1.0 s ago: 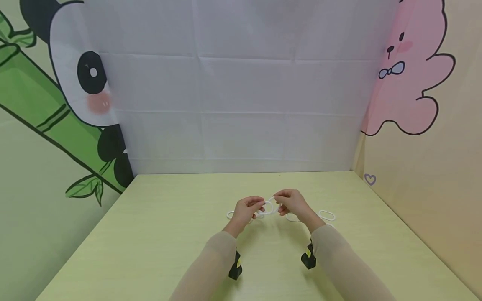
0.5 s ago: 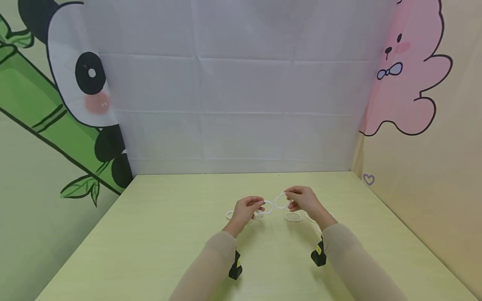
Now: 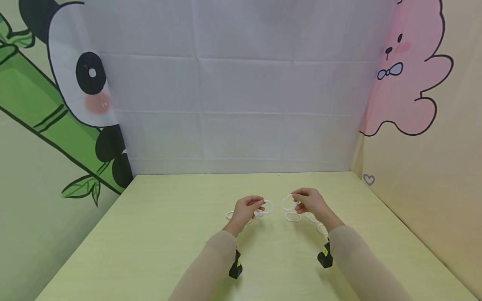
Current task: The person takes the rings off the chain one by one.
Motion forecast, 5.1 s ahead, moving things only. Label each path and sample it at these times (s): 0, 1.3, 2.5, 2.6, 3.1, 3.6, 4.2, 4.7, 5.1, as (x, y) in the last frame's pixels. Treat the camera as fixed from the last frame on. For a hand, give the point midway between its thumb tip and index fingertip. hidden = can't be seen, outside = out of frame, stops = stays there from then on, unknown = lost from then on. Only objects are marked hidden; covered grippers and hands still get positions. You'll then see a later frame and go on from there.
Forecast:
white plastic ring: (289, 201) (302, 216) (304, 225) (304, 226) stops
right hand: (285, 195) (296, 208) (297, 218) (297, 219) (297, 222) stops

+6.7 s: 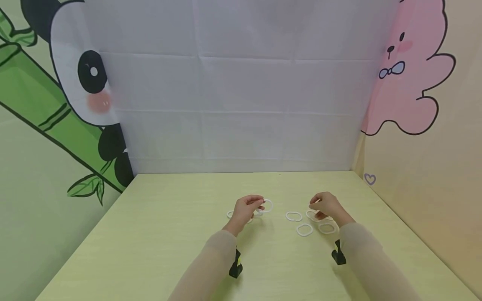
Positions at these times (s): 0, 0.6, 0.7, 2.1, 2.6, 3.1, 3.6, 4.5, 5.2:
white plastic ring: (266, 206) (266, 205) (266, 205) (268, 204) (268, 204) (268, 204) (267, 204) (268, 201) (270, 196)
right hand: (302, 205) (302, 183) (301, 181) (269, 180) (261, 191) (260, 198) (262, 200) (265, 196) (267, 192)

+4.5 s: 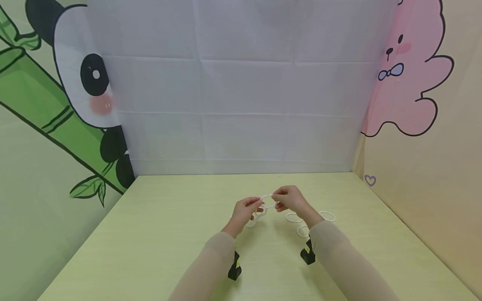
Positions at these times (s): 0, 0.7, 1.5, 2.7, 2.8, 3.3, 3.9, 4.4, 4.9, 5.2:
white plastic ring: (268, 201) (270, 197) (274, 197) (276, 205) (275, 206) (274, 208) stops
left hand: (255, 199) (258, 204) (254, 204) (259, 204) (259, 204) (260, 205) (262, 207) stops

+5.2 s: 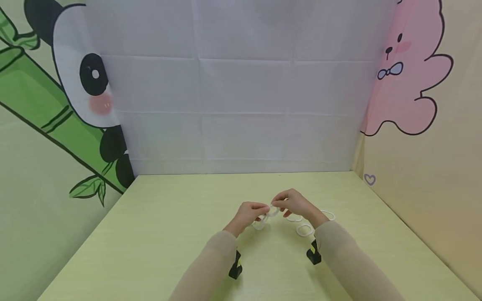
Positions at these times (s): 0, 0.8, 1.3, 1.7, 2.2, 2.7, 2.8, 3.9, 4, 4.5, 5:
white plastic ring: (274, 210) (285, 203) (297, 210) (306, 216) (312, 229) (316, 234) (316, 236) (319, 240) (319, 239) (318, 240) (317, 245)
right hand: (266, 204) (283, 199) (294, 203) (301, 210) (306, 221) (309, 227) (310, 228) (313, 233) (313, 233) (313, 234) (312, 237)

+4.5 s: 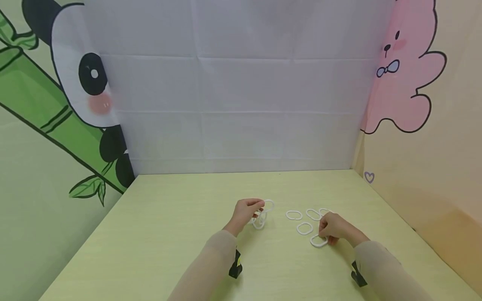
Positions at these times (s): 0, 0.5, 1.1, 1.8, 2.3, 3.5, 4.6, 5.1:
right hand: (313, 234) (313, 237) (313, 209) (301, 184) (291, 176) (260, 196) (259, 202) (262, 197)

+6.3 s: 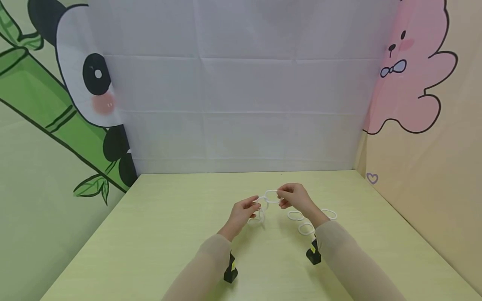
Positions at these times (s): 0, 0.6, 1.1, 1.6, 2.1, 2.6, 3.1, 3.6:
white plastic ring: (273, 196) (269, 203) (270, 207) stops
left hand: (253, 200) (254, 200) (257, 202) stops
right hand: (270, 192) (266, 197) (262, 199) (261, 200) (259, 202) (260, 201) stops

